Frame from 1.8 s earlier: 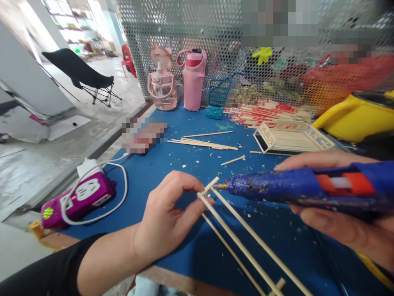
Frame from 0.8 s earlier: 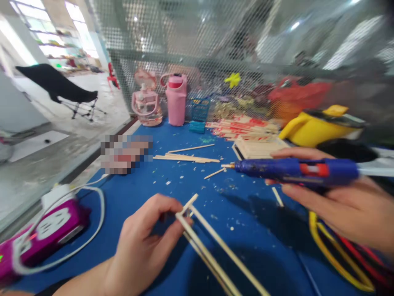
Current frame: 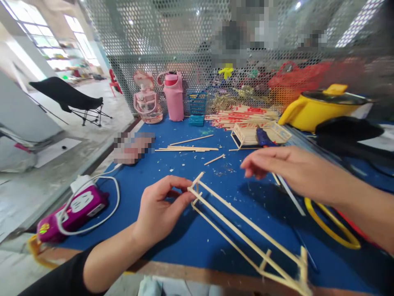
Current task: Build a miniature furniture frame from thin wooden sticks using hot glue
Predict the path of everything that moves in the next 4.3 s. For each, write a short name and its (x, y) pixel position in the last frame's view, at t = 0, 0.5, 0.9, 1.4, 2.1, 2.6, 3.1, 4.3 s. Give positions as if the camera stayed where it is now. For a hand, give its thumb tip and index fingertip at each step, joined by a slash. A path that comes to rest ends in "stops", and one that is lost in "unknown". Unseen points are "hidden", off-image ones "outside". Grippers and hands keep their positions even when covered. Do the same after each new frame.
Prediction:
open wooden stick frame: (246, 233) (245, 230) (246, 230) (246, 229) (240, 213) (231, 202) (226, 204) (224, 211)
left hand: (193, 192)/(192, 185) (194, 194)/(200, 181) (196, 195)/(194, 178) (196, 195)/(199, 185) (194, 204)/(189, 190) (186, 214)/(170, 173) unknown
right hand: (251, 157)/(245, 167) (204, 194)/(206, 202) (205, 194)/(211, 205) (206, 197)/(210, 205) (253, 160)/(242, 170) (284, 218)/(288, 190) (287, 203)/(289, 188) (277, 205)/(274, 186)

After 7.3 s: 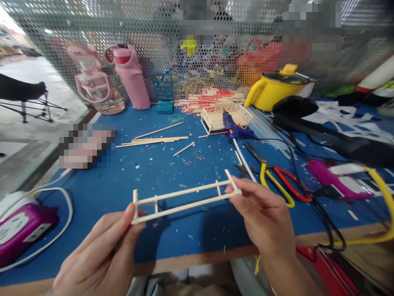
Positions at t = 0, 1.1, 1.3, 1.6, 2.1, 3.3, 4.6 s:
open wooden stick frame: (185, 201) (177, 192) (179, 190) (179, 191) (180, 194) (181, 199) (183, 198)
left hand: (141, 221)/(135, 205) (213, 214)/(215, 204) (211, 206)/(213, 201) (211, 206)/(215, 206) (204, 224)/(207, 194) (123, 206)/(125, 193) (148, 216)/(149, 204)
right hand: (234, 198)/(234, 180) (221, 210)/(214, 203) (223, 208)/(212, 202) (222, 208)/(209, 201) (227, 206)/(213, 193) (249, 211)/(239, 215) (220, 219)/(211, 200)

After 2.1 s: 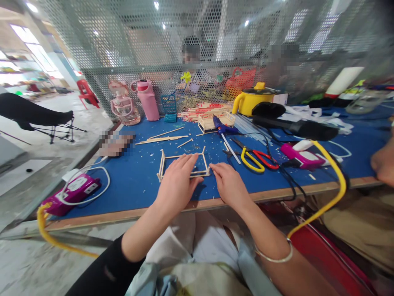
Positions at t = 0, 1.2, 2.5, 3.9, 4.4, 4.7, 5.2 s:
left hand: (199, 176)/(199, 156) (146, 169)/(147, 164) (162, 179)/(162, 174) (200, 174)/(206, 176) (199, 177)/(205, 172) (198, 179)/(206, 170) (201, 178)/(201, 180)
right hand: (215, 171)/(207, 166) (227, 166)/(223, 173) (211, 179)/(205, 169) (211, 175)/(205, 171) (220, 175)/(219, 165) (224, 164)/(222, 169) (229, 169)/(225, 162)

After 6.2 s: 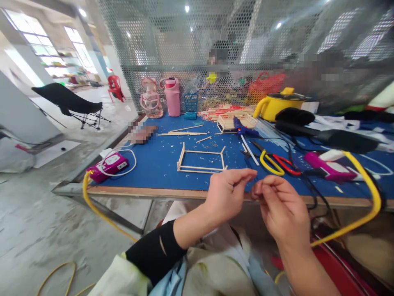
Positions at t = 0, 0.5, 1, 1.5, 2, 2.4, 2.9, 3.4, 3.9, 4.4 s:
left hand: (248, 175)/(259, 173) (302, 194)/(301, 152) (265, 198)/(270, 186) (179, 173)/(178, 169) (180, 173)/(181, 170) (179, 171)/(181, 171) (178, 169)/(179, 171) (179, 170)/(177, 172) (178, 170)/(176, 169) (180, 168)/(183, 168)

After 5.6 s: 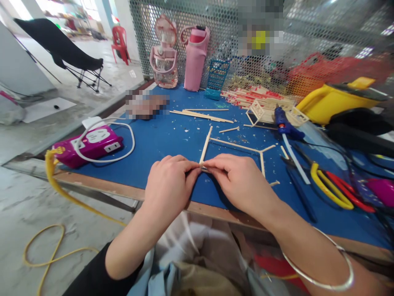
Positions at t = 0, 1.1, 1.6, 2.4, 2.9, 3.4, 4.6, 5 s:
open wooden stick frame: (235, 158) (235, 167) (238, 167) (239, 164) (248, 166) (248, 166) (241, 155) (284, 154)
left hand: (199, 168)/(200, 168) (193, 170)/(184, 172) (261, 198)/(258, 195) (259, 194)/(261, 196) (180, 159)/(175, 152) (248, 237)/(267, 225) (211, 148)/(205, 150) (276, 62)/(260, 76)
right hand: (211, 166)/(198, 168) (295, 191)/(289, 192) (267, 200)/(262, 195) (269, 198)/(260, 197) (285, 205)/(274, 190) (305, 255)/(295, 250) (249, 160)/(236, 162) (309, 85)/(271, 119)

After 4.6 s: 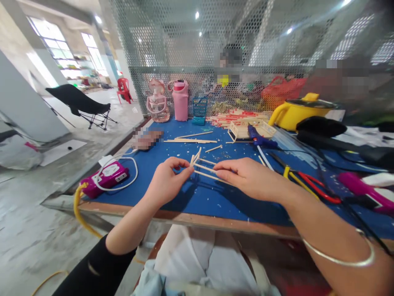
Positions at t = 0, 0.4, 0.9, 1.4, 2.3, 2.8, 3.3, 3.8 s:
open wooden stick frame: (214, 170) (231, 167) (224, 174) (230, 175) (217, 162) (220, 147) (219, 149) (217, 149)
left hand: (192, 169)/(190, 170) (210, 118)/(206, 124) (218, 129)/(221, 123) (220, 131)/(227, 129) (211, 123)/(210, 109) (207, 187)/(193, 171) (204, 180)/(198, 173) (206, 180)/(199, 172)
right hand: (216, 173)/(213, 176) (228, 128)/(221, 146) (217, 146)/(221, 157) (218, 149)/(223, 157) (217, 158)/(213, 165) (215, 151)/(213, 154) (207, 162)/(209, 164) (207, 164)/(209, 165)

